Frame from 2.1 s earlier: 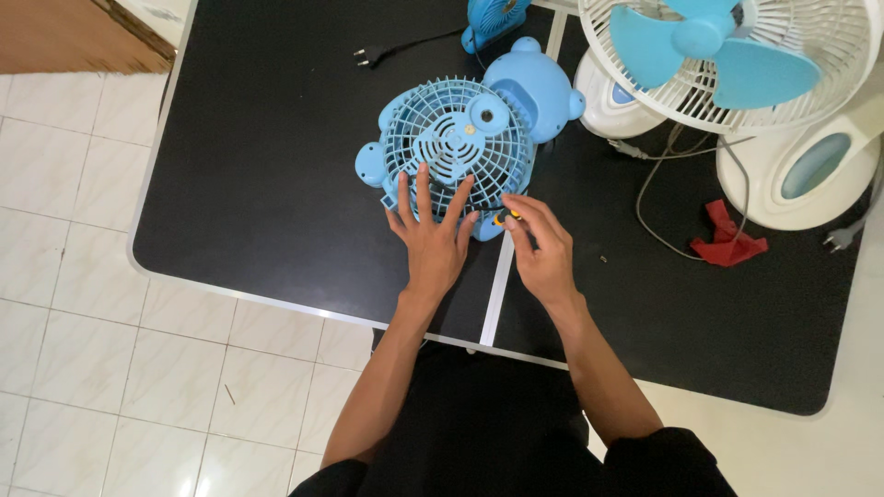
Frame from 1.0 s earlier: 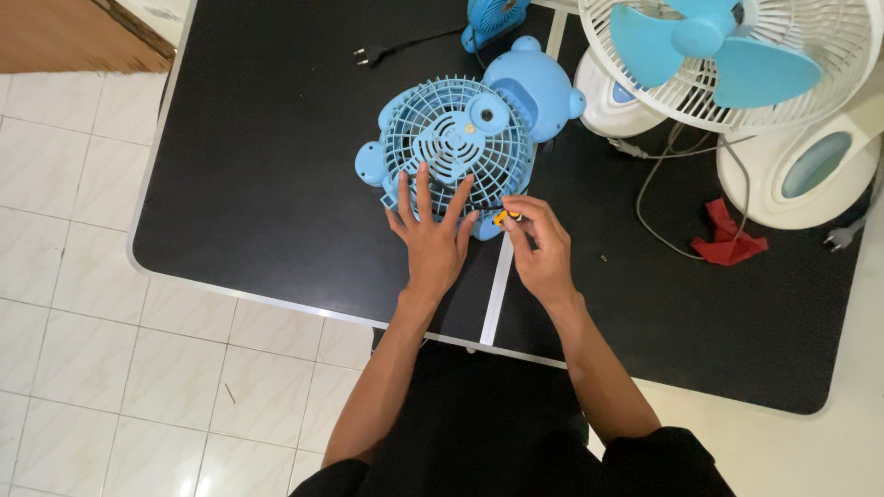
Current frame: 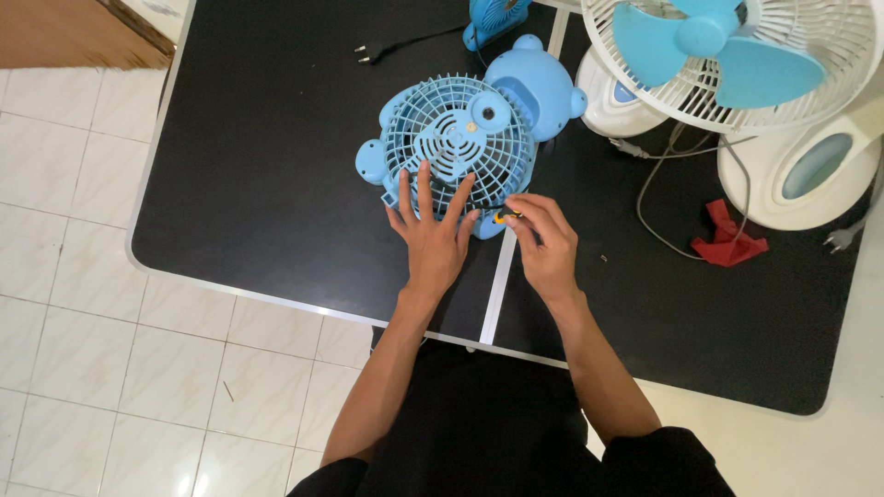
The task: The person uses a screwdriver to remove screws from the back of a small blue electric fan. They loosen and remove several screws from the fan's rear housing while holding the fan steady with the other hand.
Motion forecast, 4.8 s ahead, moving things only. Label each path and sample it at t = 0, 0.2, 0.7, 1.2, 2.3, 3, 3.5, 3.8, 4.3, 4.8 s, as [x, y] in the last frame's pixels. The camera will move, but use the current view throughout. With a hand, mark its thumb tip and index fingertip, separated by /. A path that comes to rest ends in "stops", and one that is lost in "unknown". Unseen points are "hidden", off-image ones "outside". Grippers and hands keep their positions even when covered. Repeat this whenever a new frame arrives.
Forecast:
yellow and black screwdriver: [506, 217] [508, 215] [506, 217] [504, 217] [507, 211] [510, 210] [538, 208] [566, 208] [581, 218] [598, 225]
small metal screw: hidden hidden hidden hidden hidden hidden [498, 222] [515, 222] [515, 235] [537, 238]
left hand: [476, 214]/[473, 180] [476, 214]/[473, 180] [477, 214]/[474, 180] [477, 213]/[473, 180] [477, 213]/[473, 180] [476, 214]/[473, 180] [474, 213]/[471, 179] [474, 216]/[470, 185] [525, 253]/[522, 211] [538, 248]/[545, 229]
right hand: [508, 218]/[509, 201] [514, 217]/[515, 199] [511, 217]/[512, 200] [506, 217]/[507, 203] [510, 217]/[514, 200] [518, 215]/[521, 200] [557, 206]/[567, 190] [600, 207]/[611, 188] [620, 217]/[632, 197] [639, 228]/[650, 208]

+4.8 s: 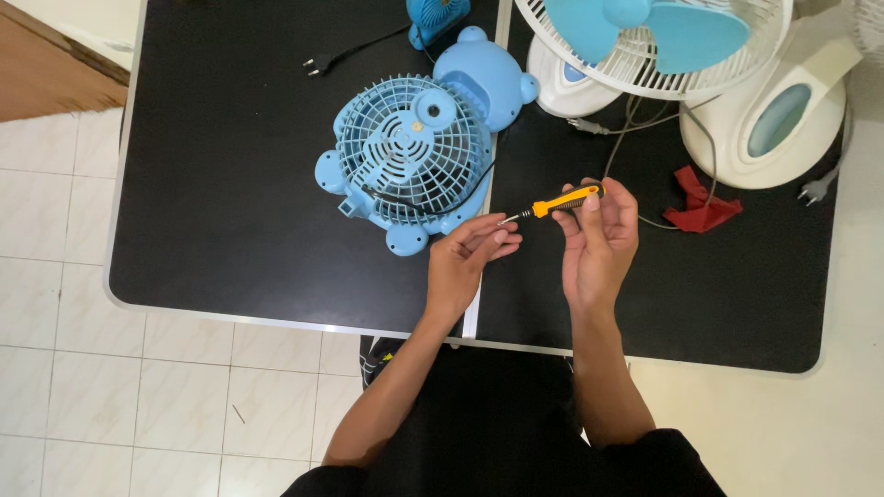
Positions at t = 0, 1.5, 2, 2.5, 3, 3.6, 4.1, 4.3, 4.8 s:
small blue bear-shaped fan: [418, 144] [418, 144] [418, 144] [414, 151] [412, 154] [401, 168] stops
yellow and black screwdriver: [554, 204] [617, 263] [597, 248] [528, 209] [529, 160] [534, 169] [538, 205] [536, 218] [545, 228]
small metal screw: [499, 225] [586, 244] [581, 238] stops
left hand: [500, 234]/[505, 215] [583, 248]/[578, 244] [575, 233]/[572, 220] [467, 198]/[459, 171] [465, 215]/[455, 180] [442, 220]/[426, 202] [431, 225]/[417, 215] [424, 222]/[404, 216] [420, 221]/[402, 201]
right hand: [593, 202]/[602, 181] [622, 239]/[629, 226] [603, 221]/[610, 207] [512, 167]/[506, 167] [523, 110]/[546, 100] [510, 134]/[524, 131] [518, 168]/[532, 167] [515, 181]/[531, 181] [537, 190]/[544, 181]

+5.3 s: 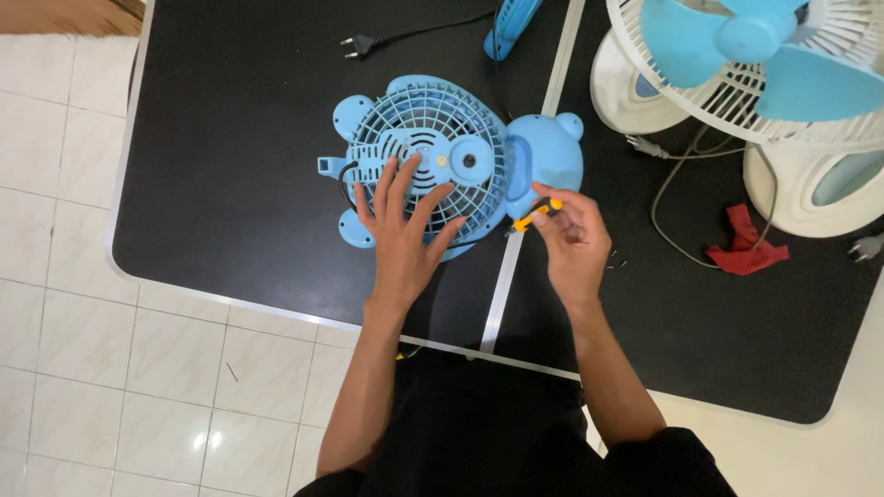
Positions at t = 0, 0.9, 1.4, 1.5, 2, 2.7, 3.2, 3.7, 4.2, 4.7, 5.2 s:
yellow and black screwdriver: [532, 217] [507, 216] [497, 221] [501, 218] [495, 223] [497, 222] [492, 222] [497, 224] [491, 227] [493, 221] [497, 220]
right hand: [535, 214]/[552, 193] [485, 219]/[511, 207] [469, 229]/[499, 212] [474, 227]/[504, 210] [476, 230]/[491, 210] [486, 228]/[487, 207] [479, 231]/[482, 206] [492, 223]/[496, 208] [491, 223]/[487, 211] [505, 219]/[493, 204] [504, 221]/[494, 194]

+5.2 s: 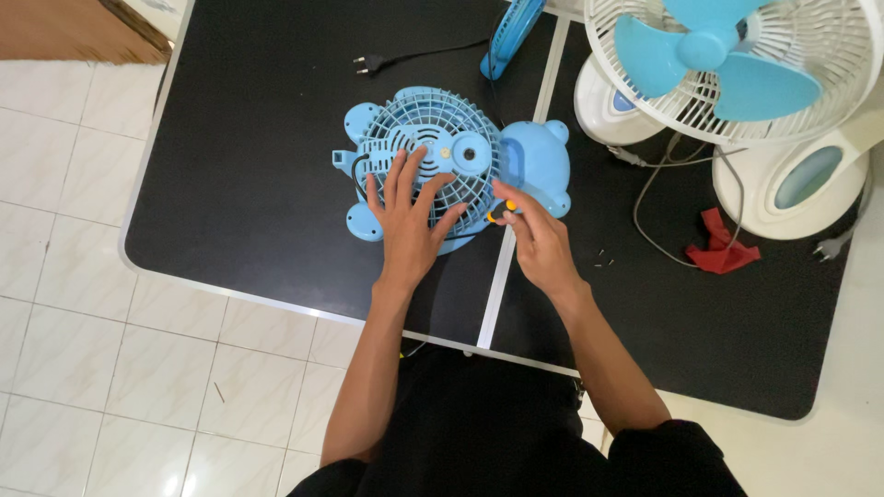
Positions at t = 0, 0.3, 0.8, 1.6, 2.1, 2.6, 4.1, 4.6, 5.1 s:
right hand: [507, 213]/[498, 187] [501, 212]/[499, 196] [503, 212]/[494, 193] [505, 212]/[495, 194] [498, 212]/[499, 198] [502, 209]/[507, 194] [494, 214]/[500, 206] [500, 212]/[502, 196] [507, 208]/[497, 194]

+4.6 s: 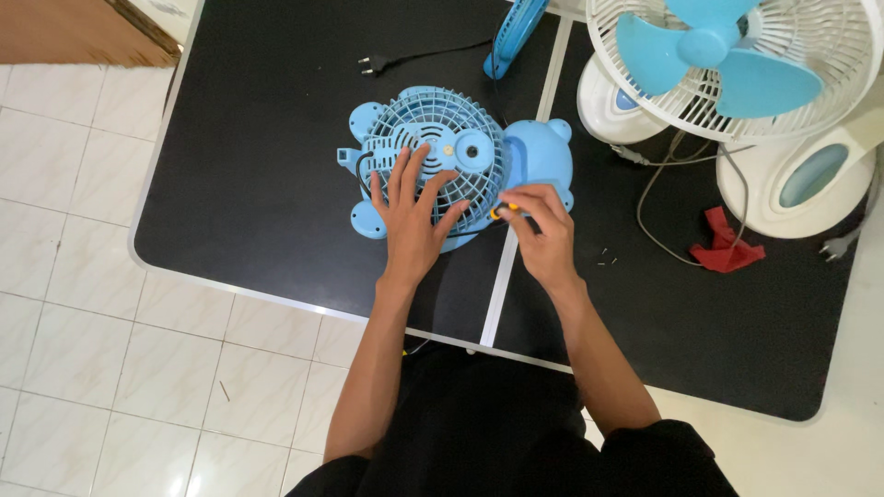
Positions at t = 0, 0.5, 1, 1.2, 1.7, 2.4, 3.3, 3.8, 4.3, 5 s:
right hand: [502, 211]/[503, 195] [508, 207]/[498, 193] [499, 212]/[508, 196] [512, 205]/[515, 181] [513, 202]/[522, 180] [510, 203]/[519, 183] [495, 214]/[501, 195] [507, 208]/[511, 191] [512, 206]/[518, 188] [501, 209]/[504, 196]

